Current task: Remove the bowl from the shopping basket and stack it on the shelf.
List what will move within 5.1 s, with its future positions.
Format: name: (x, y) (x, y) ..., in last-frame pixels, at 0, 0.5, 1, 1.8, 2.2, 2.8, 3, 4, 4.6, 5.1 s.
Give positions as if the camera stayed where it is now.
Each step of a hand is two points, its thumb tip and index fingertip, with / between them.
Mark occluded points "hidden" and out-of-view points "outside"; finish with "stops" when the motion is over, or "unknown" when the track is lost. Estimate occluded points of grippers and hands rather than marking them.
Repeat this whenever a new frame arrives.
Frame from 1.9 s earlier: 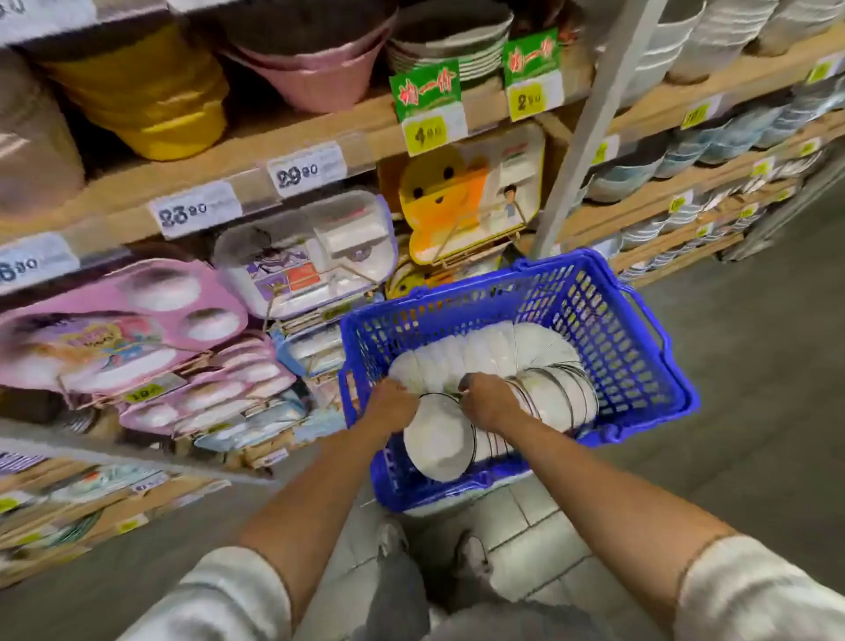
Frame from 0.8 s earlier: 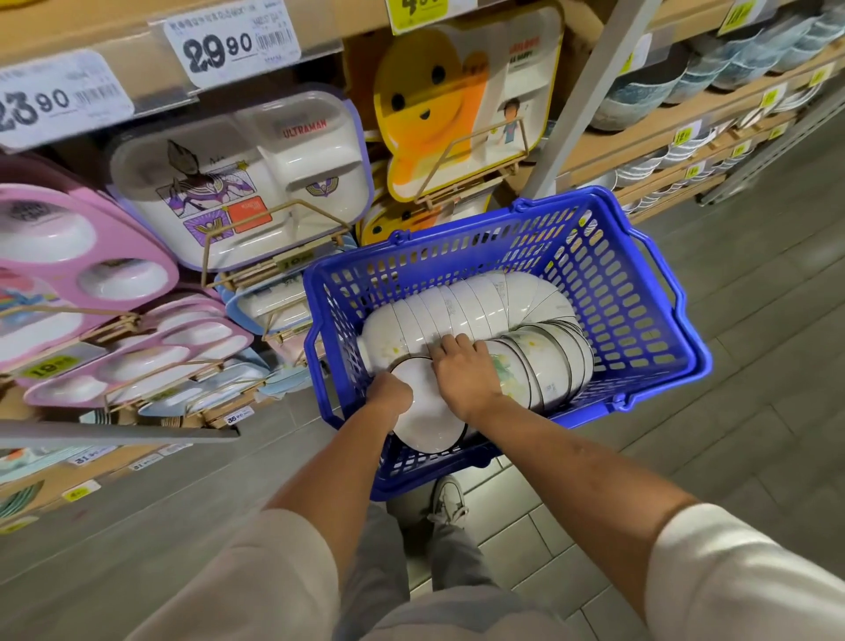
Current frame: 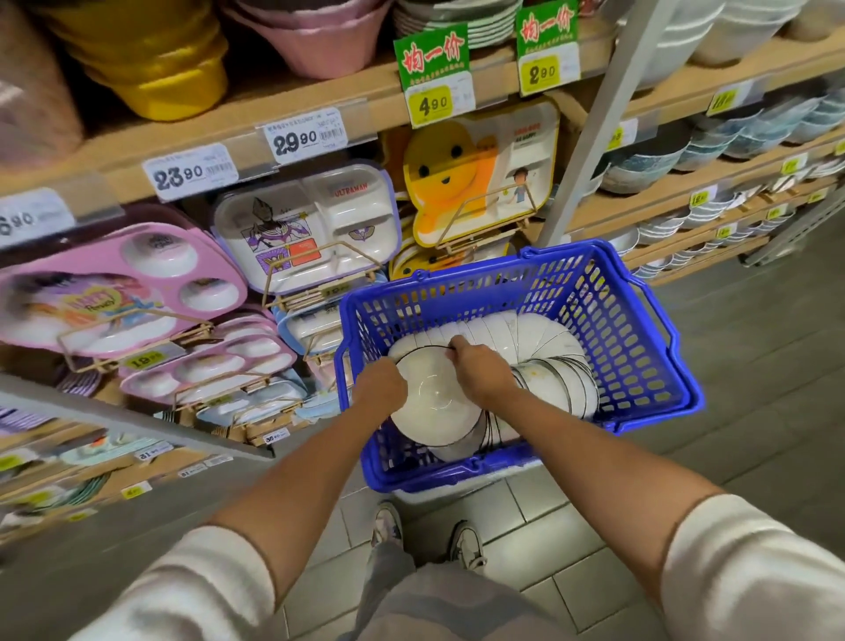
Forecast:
white floral bowl with dark rim: (434, 395) (430, 338) (438, 280) outside outside outside outside outside outside outside
left hand: (391, 373)/(387, 372) (393, 336)/(397, 319) (391, 254)/(404, 246) outside/(819, 236) outside outside outside outside outside outside
right hand: (451, 347)/(456, 349) (469, 290)/(464, 307) (503, 237)/(481, 242) outside outside outside outside outside outside outside

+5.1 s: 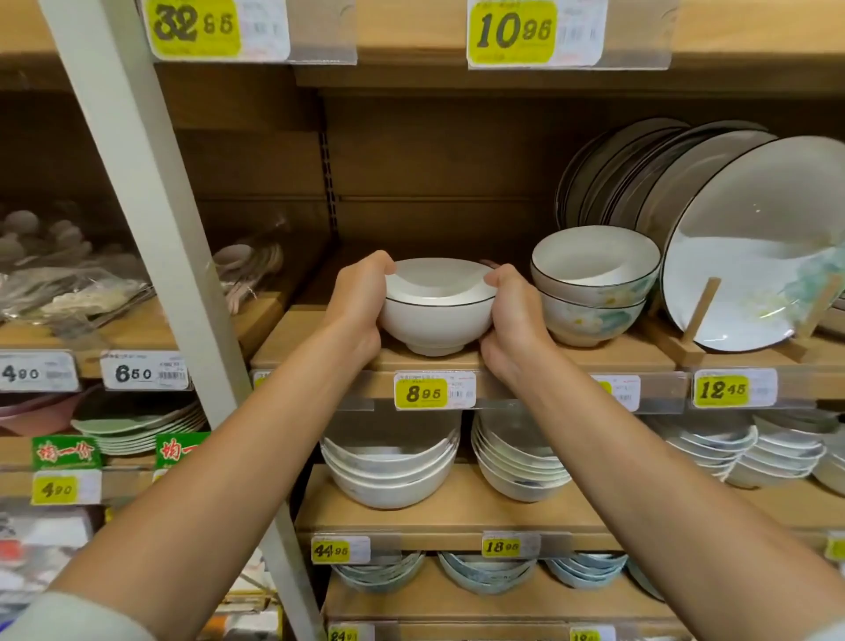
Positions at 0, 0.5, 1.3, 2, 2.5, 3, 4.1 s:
left hand: (396, 276)/(404, 272) (364, 237)/(360, 244) (407, 272)/(389, 269) (402, 289)/(397, 269) (375, 299)/(361, 271) (265, 606)/(317, 568) unknown
right hand: (481, 283)/(471, 267) (514, 263)/(492, 266) (505, 266)/(471, 274) (499, 274)/(486, 269) (535, 304)/(529, 288) (595, 482)/(564, 470) outside

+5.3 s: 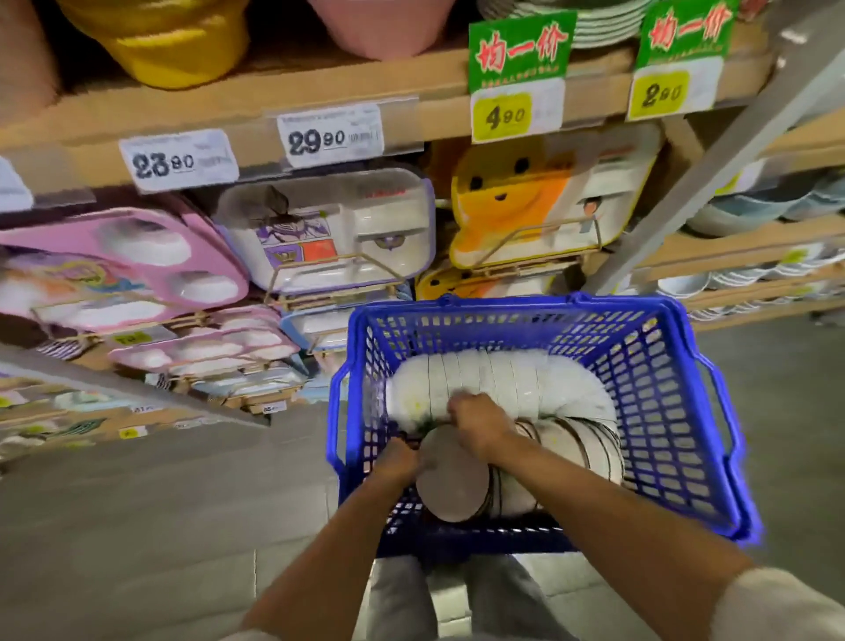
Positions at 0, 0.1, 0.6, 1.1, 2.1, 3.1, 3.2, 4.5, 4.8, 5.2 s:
white floral bowl with dark rim: (453, 473) (454, 473) (454, 469) (444, 430) (835, 317) hidden hidden hidden hidden outside
left hand: (435, 458)/(419, 456) (430, 467)/(416, 470) (419, 470)/(414, 468) (396, 423)/(400, 404) (710, 173)/(725, 229) unknown
right hand: (463, 422)/(458, 411) (466, 425)/(458, 407) (464, 429)/(446, 412) (475, 394)/(454, 372) outside unknown

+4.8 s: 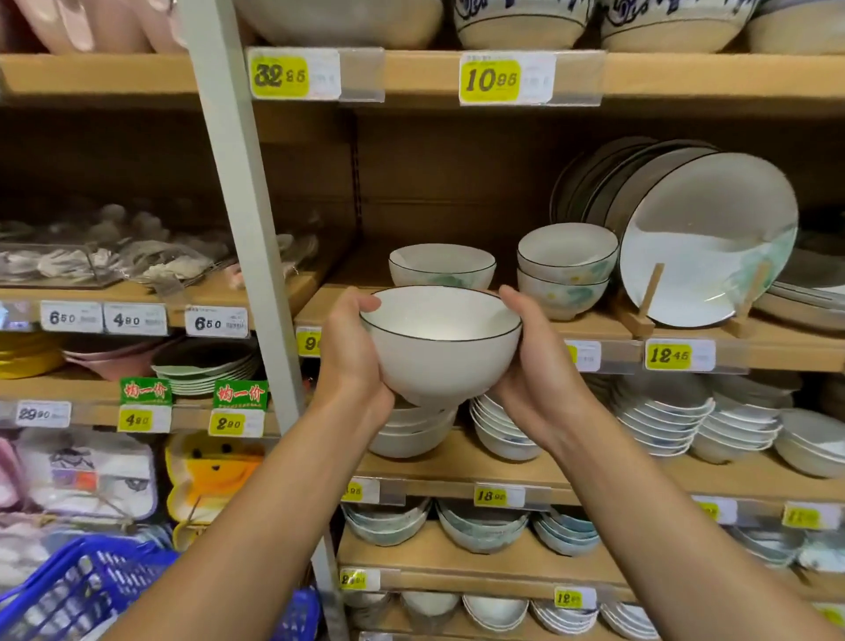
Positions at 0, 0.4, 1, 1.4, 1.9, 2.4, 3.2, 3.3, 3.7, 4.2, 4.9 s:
white floral bowl with dark rim: (442, 268) (442, 268) (442, 268) (439, 250) (439, 242) stops
white floral bowl with dark rim: (441, 344) (448, 327) (449, 326) (448, 302) (445, 287) (443, 284) stops
left hand: (383, 298)/(402, 301) (397, 285)/(419, 279) (398, 287)/(420, 280) (399, 266)/(421, 258) (400, 256)/(415, 252) (400, 262)/(408, 264) (399, 251)/(419, 251) (395, 261)/(417, 259) (391, 258)/(412, 256) (376, 261)/(371, 251) (405, 281)/(386, 249)
right hand: (497, 292)/(455, 293) (503, 288)/(480, 273) (497, 292)/(467, 278) (492, 270)/(467, 262) (484, 259)/(464, 252) (482, 251)/(466, 256) (476, 259)/(490, 250) (480, 260)/(474, 256) (472, 255)/(493, 246) (486, 249)/(503, 245) (483, 256)/(500, 248)

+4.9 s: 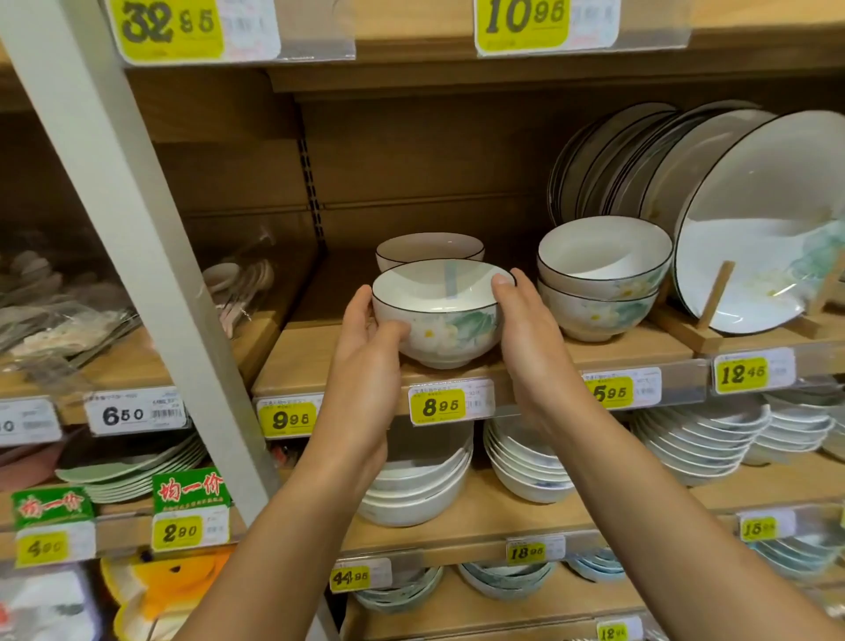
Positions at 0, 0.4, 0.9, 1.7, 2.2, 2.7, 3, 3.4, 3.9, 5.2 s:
left hand: (402, 320)/(368, 276) (412, 291)/(369, 273) (405, 290)/(369, 273) (376, 426)/(413, 406) outside unknown
right hand: (501, 274)/(514, 257) (497, 277)/(516, 262) (489, 277)/(516, 264) (598, 375)/(547, 379) outside unknown

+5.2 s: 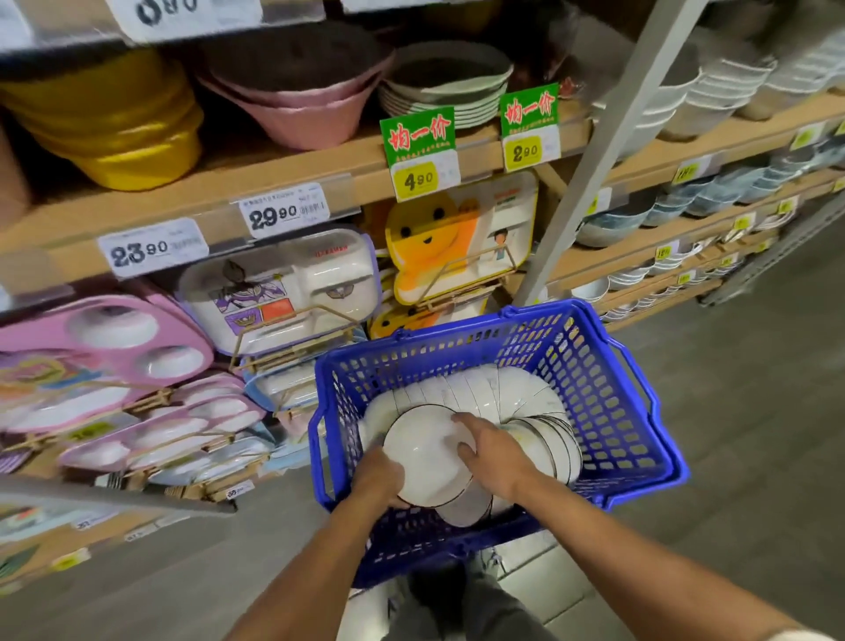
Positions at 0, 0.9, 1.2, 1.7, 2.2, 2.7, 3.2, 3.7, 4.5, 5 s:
white floral bowl with dark rim: (429, 455) (708, 331) outside outside outside outside outside outside outside outside
left hand: (387, 470)/(388, 454) (620, 298)/(645, 262) outside outside outside outside outside outside outside outside
right hand: (460, 444)/(453, 413) (809, 326)/(771, 271) outside outside outside outside outside outside outside outside

